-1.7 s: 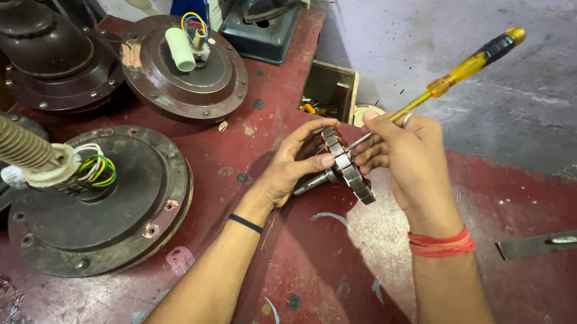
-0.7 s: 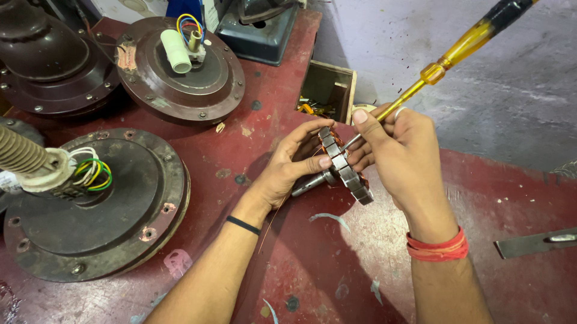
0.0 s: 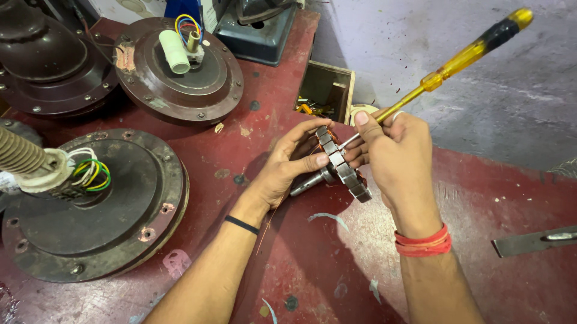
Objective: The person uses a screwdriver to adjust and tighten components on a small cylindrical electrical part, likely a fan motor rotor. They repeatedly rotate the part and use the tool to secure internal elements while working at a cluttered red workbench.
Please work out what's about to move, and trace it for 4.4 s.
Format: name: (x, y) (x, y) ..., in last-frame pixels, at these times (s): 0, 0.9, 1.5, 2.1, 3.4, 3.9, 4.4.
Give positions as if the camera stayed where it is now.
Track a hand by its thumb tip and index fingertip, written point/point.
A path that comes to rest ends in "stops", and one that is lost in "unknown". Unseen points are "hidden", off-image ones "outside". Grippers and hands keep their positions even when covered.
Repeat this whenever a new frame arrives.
copper-wound fan motor stator with shaft: (340, 165) (342, 174) (342, 173) (343, 174) (343, 172) (347, 169) (353, 183)
yellow and black screwdriver: (432, 82) (431, 71) (428, 75) (436, 71) (431, 84) (473, 110) (498, 76)
left hand: (326, 160)/(329, 123) (326, 164)/(337, 128) (326, 162)/(336, 127) (327, 164)/(336, 129) (326, 159)/(334, 129) (327, 166)/(326, 138) (334, 201)/(333, 169)
right hand: (362, 112)/(359, 124) (359, 115)/(350, 118) (359, 119)/(352, 124) (362, 117)/(353, 122) (358, 116)/(356, 122) (423, 132)/(415, 146) (420, 129)/(414, 144)

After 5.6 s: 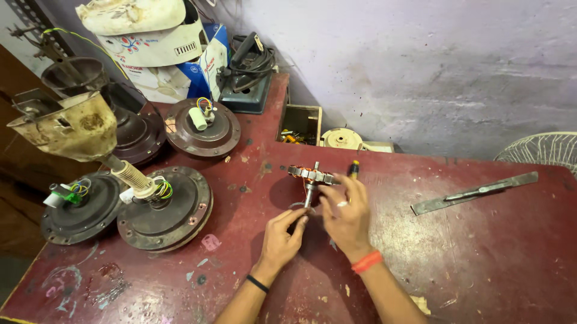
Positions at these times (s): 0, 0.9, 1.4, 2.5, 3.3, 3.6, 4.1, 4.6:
left hand: (305, 217)/(306, 208) (295, 171)/(297, 177) (301, 176)/(301, 179) (191, 302)/(202, 289) (300, 181)/(303, 186) (294, 187)/(298, 188) (279, 206)/(281, 205) (244, 257)/(241, 253)
right hand: (324, 199)/(324, 188) (308, 184)/(317, 175) stops

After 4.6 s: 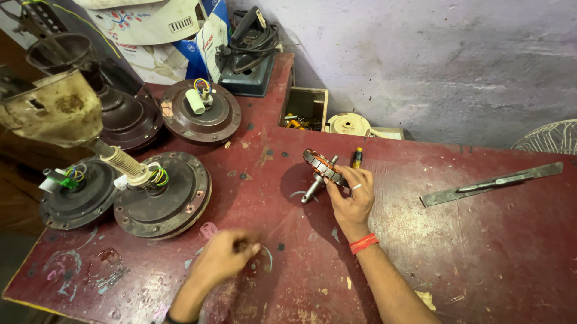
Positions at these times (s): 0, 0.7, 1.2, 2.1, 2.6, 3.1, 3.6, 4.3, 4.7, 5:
left hand: (256, 250)/(251, 245) (313, 184)/(312, 185) (247, 252)/(247, 251) (265, 228)/(268, 227) (285, 202)/(277, 188) (290, 203)/(295, 209) (233, 265)/(234, 278) (318, 190)/(318, 187) (308, 208)/(310, 206) (312, 185)/(310, 186)
right hand: (328, 180)/(337, 168) (328, 178)/(337, 165) (327, 177)/(337, 164) (328, 178)/(337, 164) (327, 178)/(336, 165) (329, 178)/(337, 165) (328, 178)/(337, 165) (324, 183)/(326, 169) (320, 184)/(322, 175) (325, 182)/(329, 175)

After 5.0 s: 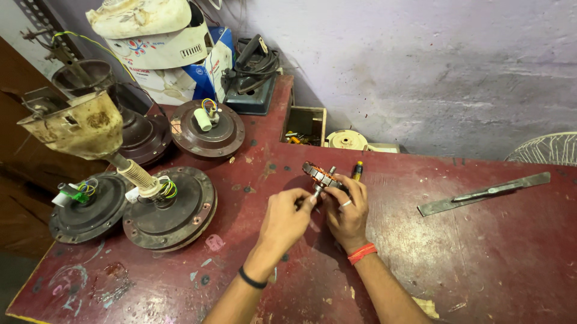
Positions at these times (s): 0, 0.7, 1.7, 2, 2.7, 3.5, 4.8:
left hand: (312, 197)/(310, 199) (324, 186)/(322, 190) (324, 182)/(323, 186) (322, 187)/(321, 193) (321, 189)/(322, 197) (278, 256)/(271, 251) (292, 182)/(292, 158)
right hand: (324, 195)/(328, 188) (328, 192)/(337, 186) (329, 193)/(337, 177) (328, 192)/(338, 178) (330, 192)/(338, 178) (328, 191)/(337, 180) (334, 188)/(335, 174)

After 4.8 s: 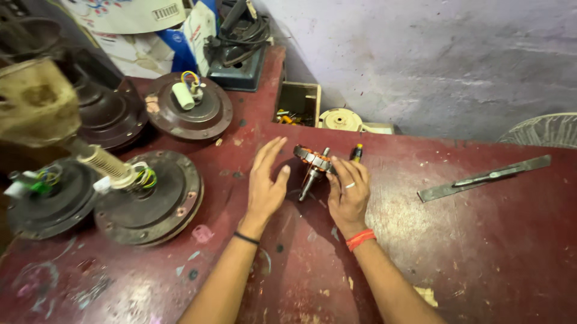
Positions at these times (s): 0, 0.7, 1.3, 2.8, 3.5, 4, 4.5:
left hand: (285, 167)/(284, 141) (314, 176)/(317, 152) (320, 170)/(318, 153) (299, 214)/(299, 219) (323, 178)/(321, 182) (313, 192)/(310, 205) (320, 173)/(321, 185)
right hand: (330, 173)/(332, 158) (329, 175)/(332, 156) (328, 171)/(332, 158) (313, 178)/(313, 169) (325, 177)/(328, 172) (334, 169)/(334, 170) (329, 169)/(336, 163)

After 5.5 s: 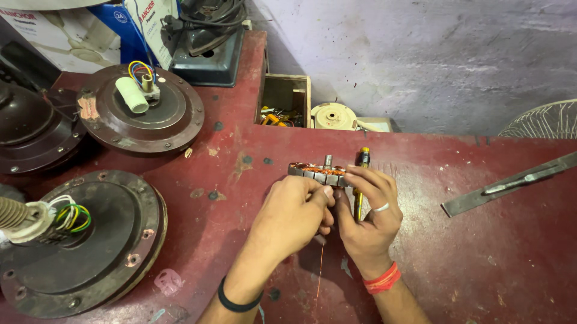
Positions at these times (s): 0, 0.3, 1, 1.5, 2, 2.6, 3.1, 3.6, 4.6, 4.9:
left hand: (328, 190)/(329, 207) (327, 185)/(328, 207) (323, 184)/(324, 213) (327, 188)/(328, 215) (324, 188)/(325, 211) (323, 189)/(320, 214) (312, 194)/(307, 212) (194, 160)/(194, 178) (199, 158)/(208, 161) (198, 157)/(207, 160)
right hand: (339, 191)/(347, 175) (331, 193)/(342, 171) (329, 194)/(340, 166) (328, 192)/(334, 171) (331, 190)/(339, 173) (328, 189)/(337, 170) (325, 186)/(339, 168) (325, 191)/(339, 165) outside/(177, 308) (203, 318)/(194, 290)

